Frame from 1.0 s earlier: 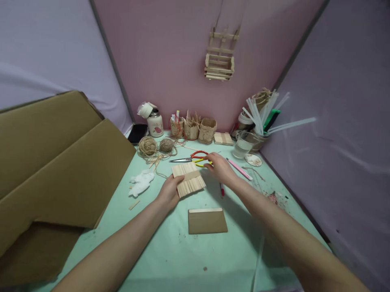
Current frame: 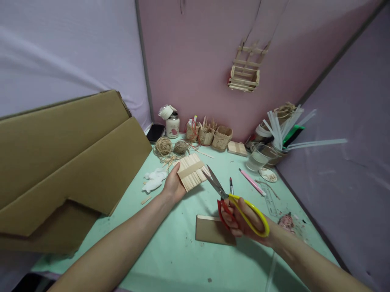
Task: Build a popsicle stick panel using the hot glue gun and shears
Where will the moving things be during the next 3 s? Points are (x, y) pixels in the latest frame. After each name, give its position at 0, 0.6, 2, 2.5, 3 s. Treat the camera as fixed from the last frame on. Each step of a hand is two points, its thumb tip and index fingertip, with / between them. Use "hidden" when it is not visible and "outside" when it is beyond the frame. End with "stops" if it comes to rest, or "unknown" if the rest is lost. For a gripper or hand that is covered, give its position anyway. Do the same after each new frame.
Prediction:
bundle of popsicle sticks: (192, 172) (196, 176) (219, 179) hidden hidden
red and yellow shears: (230, 203) (222, 198) (208, 157) (200, 159) (192, 161)
left hand: (181, 162)/(191, 161) (191, 169)/(197, 167) (218, 170)/(220, 166) unknown
right hand: (236, 195)/(233, 212) (216, 193)/(222, 210) (208, 158)/(211, 158) unknown

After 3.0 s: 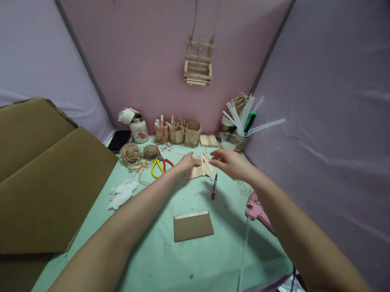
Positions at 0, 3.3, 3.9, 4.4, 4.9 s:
pink hot glue gun: (256, 209) (278, 204) (223, 217) (220, 215) (220, 215)
wooden popsicle stick: hidden (181, 197) (186, 208) stops
right hand: (208, 160)/(207, 158) (275, 208)/(267, 206) (224, 226)/(209, 221) (220, 227)/(209, 227) (219, 227)/(209, 226)

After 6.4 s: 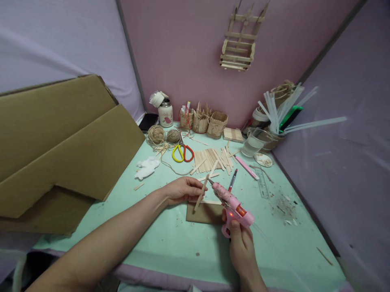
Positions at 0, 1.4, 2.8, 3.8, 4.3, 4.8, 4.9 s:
pink hot glue gun: (233, 208) (230, 212) (227, 211) (225, 213) (223, 215) stops
wooden popsicle stick: (201, 193) (197, 184) (198, 186) (197, 185) (195, 180) stops
left hand: (204, 193)/(205, 189) (200, 182)/(200, 179) (201, 186)/(202, 183) (201, 183)/(200, 180) (199, 180)/(198, 176) stops
right hand: (231, 218)/(219, 212) (228, 222)/(215, 214) (224, 221)/(213, 213) (222, 222)/(211, 208) (221, 225)/(210, 224) (219, 225)/(210, 210) (219, 225)/(209, 210)

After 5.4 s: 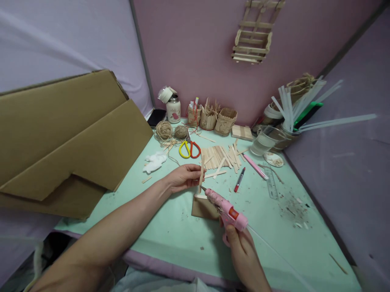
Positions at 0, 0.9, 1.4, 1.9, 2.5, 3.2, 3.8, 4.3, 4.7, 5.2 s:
pink hot glue gun: (228, 213) (280, 219) (293, 219) (294, 222) stops
wooden popsicle stick: (201, 174) (197, 172) (221, 199) (220, 202) (220, 201) (215, 200) stops
left hand: (205, 174)/(203, 171) (202, 167)/(201, 163) (217, 198)/(219, 202) (213, 200)/(215, 201) (216, 200)/(218, 197) (205, 194)/(208, 190) (200, 195)/(204, 194) (200, 195)/(203, 196) (200, 195)/(203, 194) (210, 226)/(212, 209)
right hand: (224, 221)/(214, 207) (272, 223)/(261, 209) (294, 226)/(304, 219) (237, 202)/(232, 200) (231, 199)/(228, 202) (230, 201)/(227, 202) (229, 201)/(225, 201) (228, 200)/(224, 201) (229, 201)/(225, 200) (217, 216)/(217, 204)

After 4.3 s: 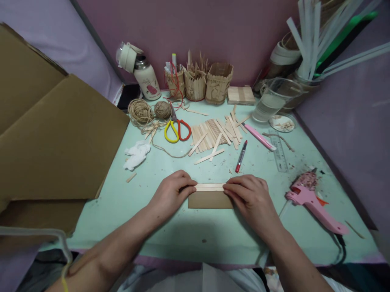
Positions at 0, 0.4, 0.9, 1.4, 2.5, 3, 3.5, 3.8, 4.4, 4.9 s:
left hand: (194, 186)/(198, 185) (194, 186)/(198, 184) (209, 217)/(210, 198) (208, 215)/(210, 200) (193, 210)/(193, 194) (195, 209)/(195, 194) (195, 211)/(193, 193) (195, 193)/(201, 188) (196, 185)/(202, 186) (201, 201)/(206, 189)
right hand: (228, 187)/(223, 188) (228, 188)/(224, 187) (216, 207)/(215, 193) (217, 204)/(213, 193) (225, 204)/(232, 182) (226, 203)/(232, 185) (226, 204)/(231, 186) (225, 199)/(222, 188) (224, 185)/(218, 184) (218, 199)/(214, 189)

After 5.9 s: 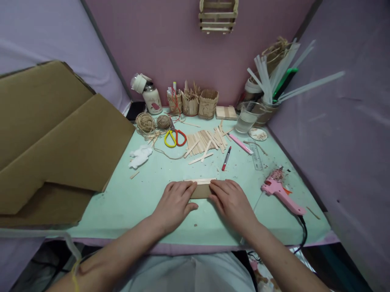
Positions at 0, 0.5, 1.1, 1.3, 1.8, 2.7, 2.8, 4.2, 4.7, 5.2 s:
pink hot glue gun: (275, 188) (275, 188) (275, 188) (275, 188) (275, 189) (251, 188) (247, 187) (240, 186) (241, 186) (238, 188)
wooden popsicle stick: (201, 158) (201, 158) (201, 158) (203, 157) (201, 160) (199, 172) (200, 175) stops
left hand: (195, 201)/(198, 184) (197, 201)/(199, 184) (200, 157)/(200, 157) (199, 159)/(198, 160) (196, 161)/(196, 161) (202, 169)/(201, 169) (202, 171)/(202, 171) (203, 177)/(204, 178) (203, 177)/(205, 178) (202, 174)/(204, 175)
right hand: (211, 194)/(208, 186) (211, 193)/(208, 186) (278, 190)/(282, 179) (278, 192)/(283, 183) (273, 190)/(279, 184) (257, 192)/(238, 188) (248, 193)/(232, 188) (237, 194)/(225, 179) (238, 195)/(226, 193) (237, 197)/(226, 200)

